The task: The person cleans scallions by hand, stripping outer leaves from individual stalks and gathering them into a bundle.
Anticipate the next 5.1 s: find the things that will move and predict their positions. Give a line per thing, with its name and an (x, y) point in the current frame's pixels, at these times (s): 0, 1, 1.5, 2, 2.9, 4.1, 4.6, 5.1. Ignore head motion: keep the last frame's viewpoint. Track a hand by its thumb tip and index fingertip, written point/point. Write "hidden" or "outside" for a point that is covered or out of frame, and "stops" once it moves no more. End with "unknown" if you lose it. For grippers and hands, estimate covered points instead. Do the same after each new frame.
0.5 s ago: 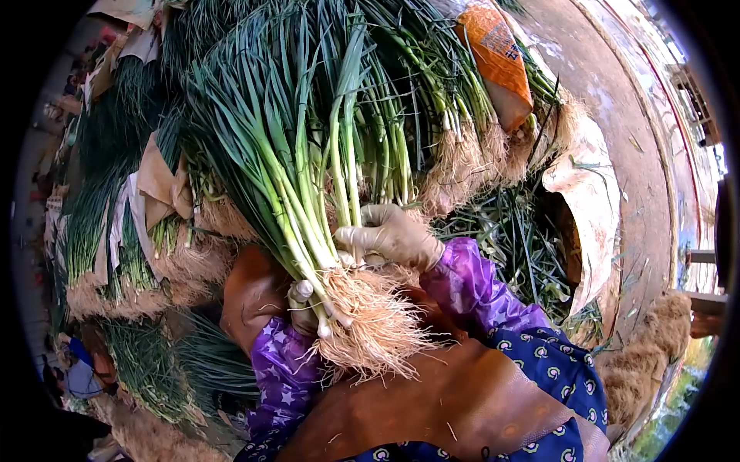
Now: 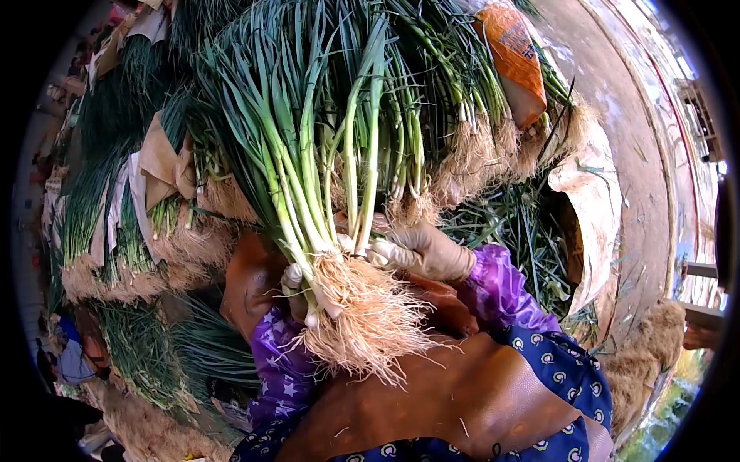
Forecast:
bundle of scallions: (310, 194) (309, 204) (304, 202) (288, 198) (300, 196) hidden (313, 197) (310, 200)
pale scallion outer leaf: (379, 252) (405, 211) (362, 160) (492, 241) hidden hidden hidden hidden
left hand: (299, 261)/(346, 245) (317, 260)/(345, 238) (299, 267)/(331, 248) (270, 268)/(297, 241) unknown
right hand: (389, 245)/(392, 261) (386, 239)/(383, 235) (358, 190)/(349, 196) (460, 268)/(458, 250) (337, 218)/(337, 213) (376, 192)/(375, 202) (361, 189)/(376, 199) (436, 257)/(441, 243)

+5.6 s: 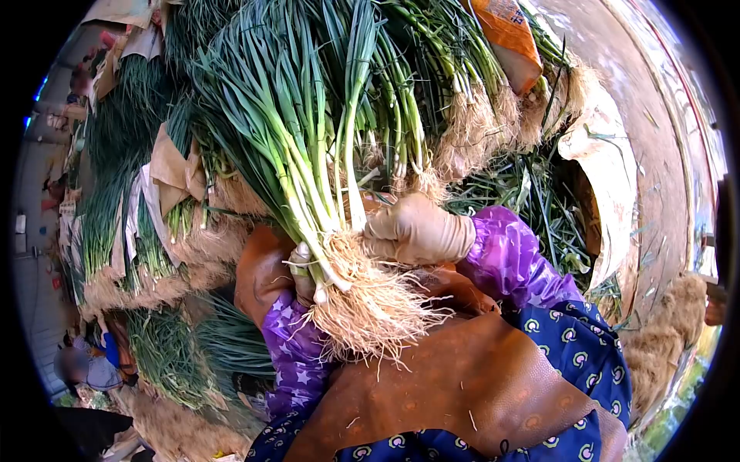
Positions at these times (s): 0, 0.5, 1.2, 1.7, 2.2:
bundle of scallions: (312, 187) (328, 188) (350, 215) (359, 195) (349, 123)
left hand: (298, 245)/(327, 228) (346, 248)/(360, 230) (363, 343)/(363, 309) (350, 214)/(397, 185) (289, 45)/(315, 34)
right hand: (375, 243)/(386, 241) (378, 178)/(371, 171) (416, 263)/(360, 262) (412, 255)/(395, 249) (567, 208)/(571, 205)

